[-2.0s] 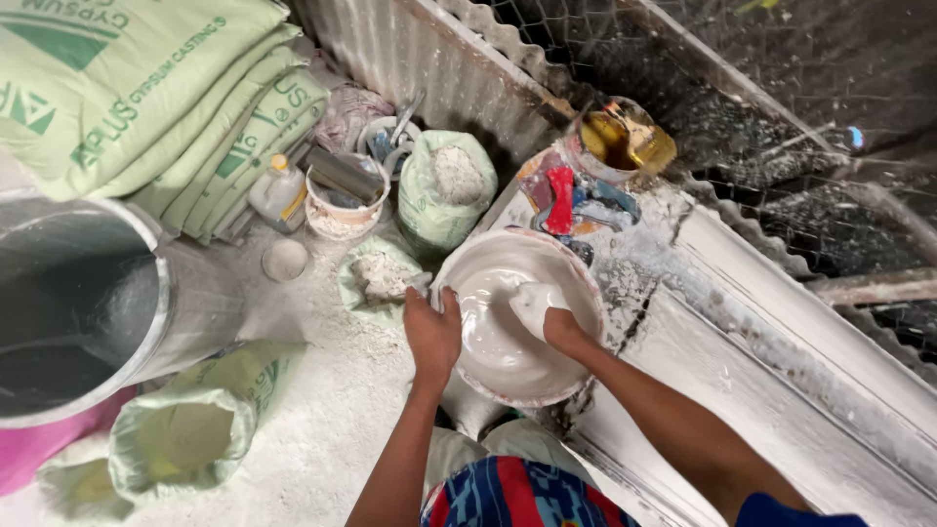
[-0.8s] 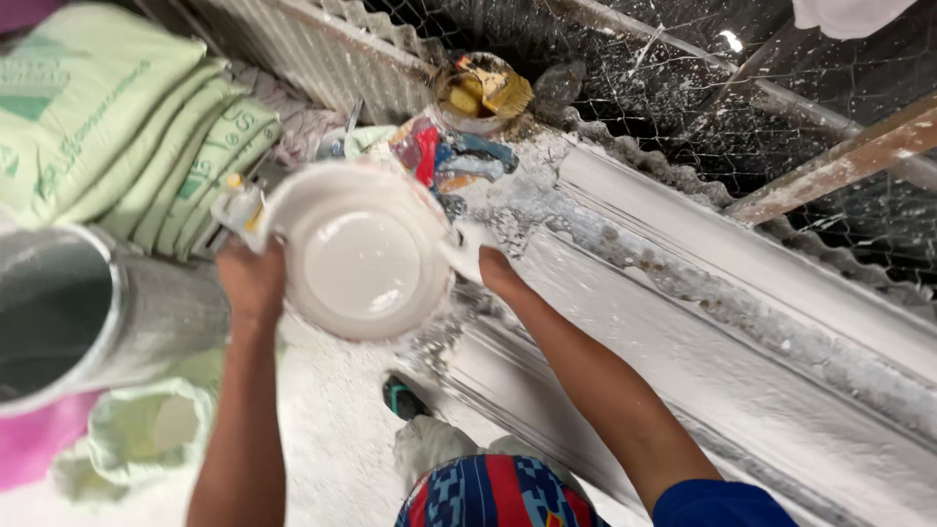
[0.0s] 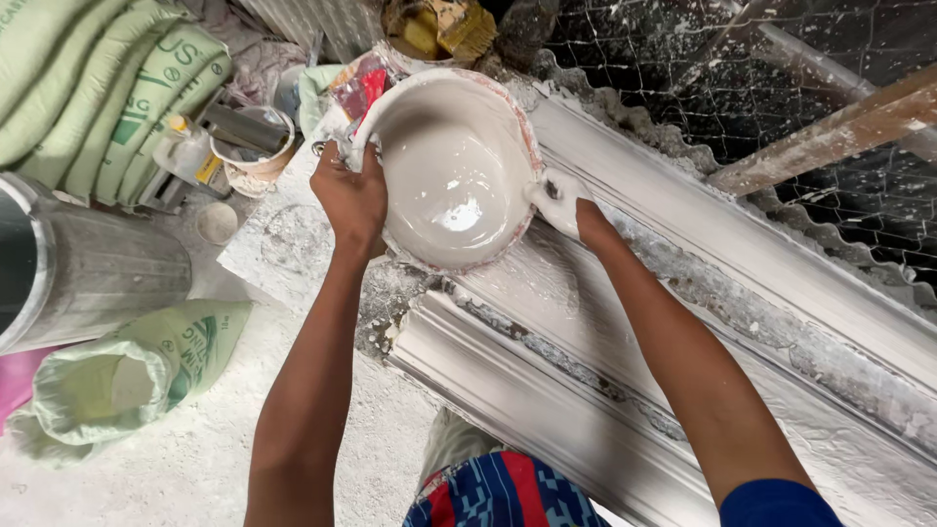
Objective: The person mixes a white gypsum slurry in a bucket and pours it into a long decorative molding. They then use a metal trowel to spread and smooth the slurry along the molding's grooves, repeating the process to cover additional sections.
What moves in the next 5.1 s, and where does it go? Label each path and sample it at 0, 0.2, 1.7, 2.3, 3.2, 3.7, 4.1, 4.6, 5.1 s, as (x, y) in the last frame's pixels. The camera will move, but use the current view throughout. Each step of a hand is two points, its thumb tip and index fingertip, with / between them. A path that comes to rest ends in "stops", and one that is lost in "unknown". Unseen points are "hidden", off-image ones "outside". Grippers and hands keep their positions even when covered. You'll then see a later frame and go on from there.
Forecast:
orange plaster-coated bucket: (447, 173) (444, 163) (460, 159) (503, 170) (644, 255) (782, 305) (877, 363) outside outside
left hand: (373, 142)/(365, 135) (376, 138)/(368, 131) (394, 132)/(387, 122) (453, 144)/(446, 139) (621, 251)/(609, 261) (786, 305)/(769, 317) (895, 370)/(881, 381) outside outside
right hand: (527, 189)/(539, 197) (521, 181)/(533, 191) (523, 182)/(531, 191) (564, 198)/(569, 209) (685, 273)/(681, 275) (812, 309)/(800, 311) (894, 364)/(878, 363) outside outside

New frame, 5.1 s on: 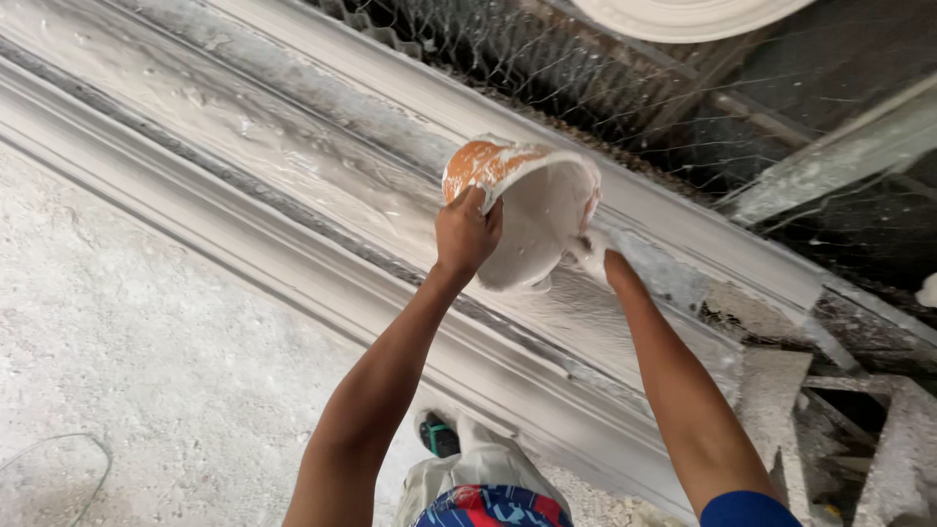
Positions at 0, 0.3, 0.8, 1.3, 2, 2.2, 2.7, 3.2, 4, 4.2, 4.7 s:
orange plaster-coated bucket: (523, 211) (563, 237) (647, 290) (685, 301) (631, 269) (592, 244) (463, 183) (324, 106) (145, 6) outside outside
left hand: (500, 197)/(484, 207) (531, 225)/(517, 232) (606, 267)/(590, 282) (650, 285)/(634, 297) (596, 262)/(584, 276) (568, 243)/(557, 255) (450, 191)/(438, 198) (325, 126)/(309, 133) (125, 5)/(108, 6) outside outside
right hand: (559, 237)/(556, 242) (576, 257)/(579, 261) (649, 294)/(648, 279) (680, 301)/(678, 294) (629, 267)/(629, 269) (604, 255)/(613, 259) (513, 205)/(522, 212) (404, 155)/(413, 168) (280, 58)/(293, 71) (237, 4)/(252, 22) (145, 3)/(141, 15)

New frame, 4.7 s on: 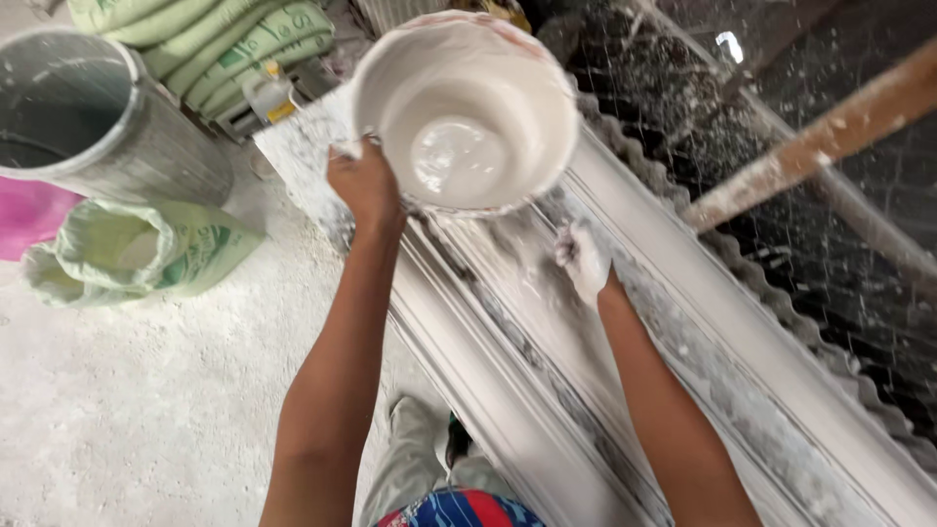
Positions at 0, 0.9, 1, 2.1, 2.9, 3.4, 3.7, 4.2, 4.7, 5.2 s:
orange plaster-coated bucket: (463, 117) (323, 121) (324, 127) (309, 93) stops
curved metal profile trowel: hidden (493, 139) (493, 139) (535, 93) (427, 187) (435, 175) (450, 181) (476, 189) (481, 200) (489, 209)
left hand: (368, 129)/(368, 126) (277, 173)/(275, 174) (275, 185)/(276, 187) (480, 182)/(468, 183) (401, 230)/(406, 231) (430, 229)/(426, 219) (442, 233)/(433, 232) (457, 245)/(448, 243) (463, 249)/(452, 247) (466, 252)/(458, 247)
right hand: (575, 221)/(563, 227) (522, 171)/(536, 167) (514, 160)/(528, 156) (570, 130)/(597, 114) (518, 260)/(534, 234) (512, 260)/(523, 238) (498, 245)/(506, 235) (490, 224)/(493, 224) (510, 230)/(524, 222) (521, 210)/(528, 199)

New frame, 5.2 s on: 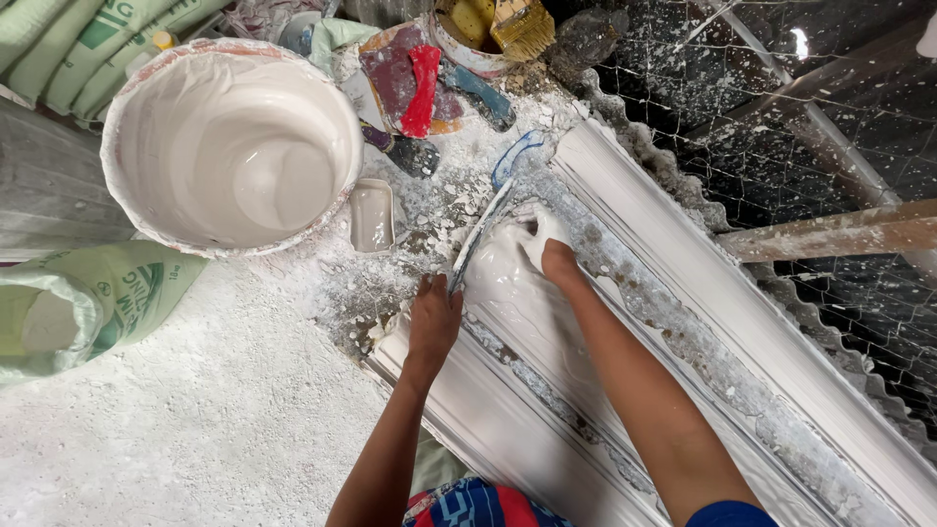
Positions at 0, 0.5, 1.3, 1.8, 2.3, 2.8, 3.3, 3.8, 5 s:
curved metal profile trowel: (477, 234) (492, 240) (491, 238) (515, 258) (558, 293) (551, 286) (558, 291) (559, 293) (621, 349)
left hand: (457, 290)/(446, 282) (463, 294)/(453, 279) (459, 300)/(455, 275) (495, 327)/(484, 298) (527, 361)/(525, 333) (512, 345)/(513, 322) (516, 350)/(517, 328) (517, 356)/(522, 331) (588, 418)/(587, 385)
right hand: (512, 227)/(518, 212) (510, 240)/(519, 189) (497, 252)/(521, 187) (519, 272)/(543, 208) (560, 312)/(593, 252) (547, 301)/(581, 257) (557, 332)/(554, 321) (593, 279)/(588, 261) (621, 367)/(654, 302)

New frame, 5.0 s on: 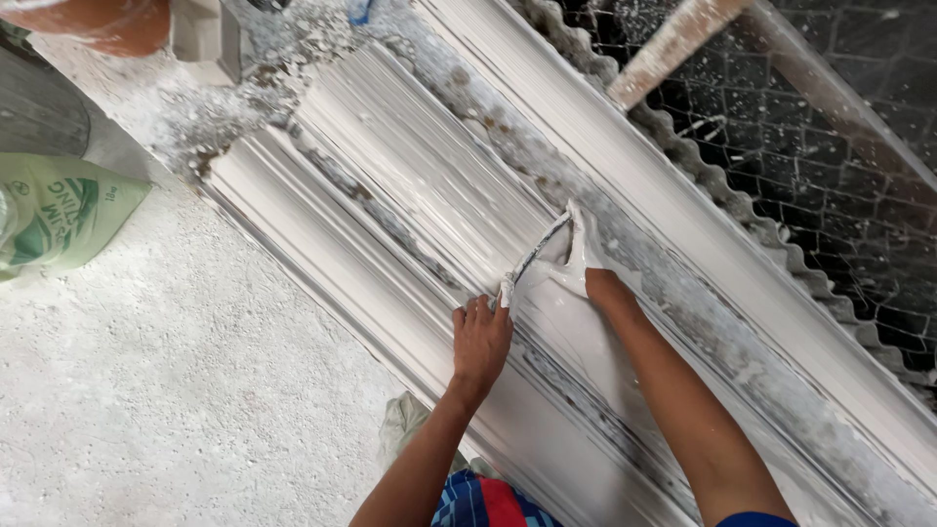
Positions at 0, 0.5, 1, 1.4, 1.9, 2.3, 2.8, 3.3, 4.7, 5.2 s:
curved metal profile trowel: (537, 249) (627, 327) (712, 399) (782, 466) outside outside outside outside outside outside
left hand: (504, 320)/(500, 284) (594, 397)/(593, 365) (682, 472)/(681, 442) outside/(761, 518) outside outside outside outside outside outside
right hand: (540, 269)/(572, 200) (635, 355)/(667, 290) (704, 405)/(740, 346) (770, 469)/(807, 410) outside/(920, 513) outside outside outside outside outside

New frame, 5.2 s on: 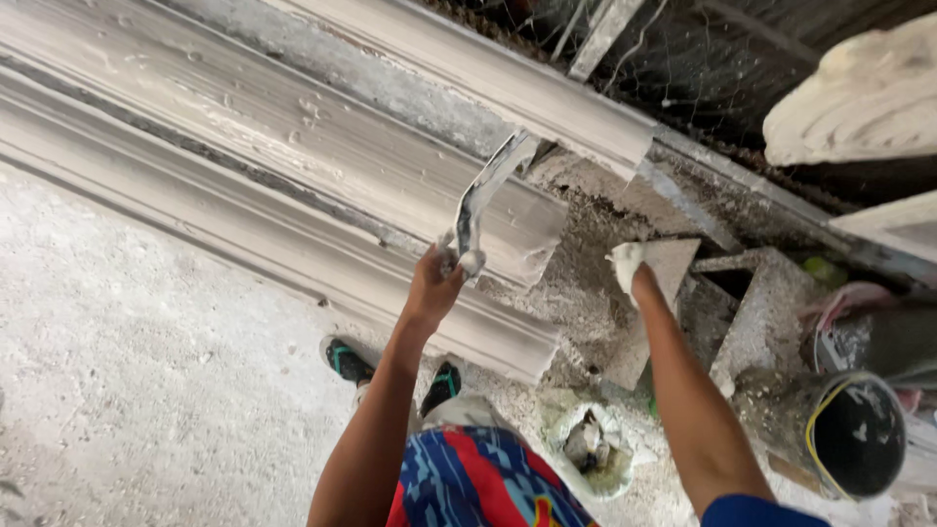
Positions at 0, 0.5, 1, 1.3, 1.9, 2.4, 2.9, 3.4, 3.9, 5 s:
curved metal profile trowel: (482, 190) (589, 221) (520, 237) (418, 203) (148, 195) outside outside outside outside outside
left hand: (470, 265)/(471, 250) (560, 275)/(558, 265) (479, 294)/(483, 285) (407, 283)/(404, 258) (163, 293)/(153, 264) outside outside outside outside outside
right hand: (625, 237)/(624, 254) (628, 217)/(589, 218) (606, 176)/(576, 187) (552, 184)/(544, 204) (254, 206)/(245, 213) outside outside outside outside outside

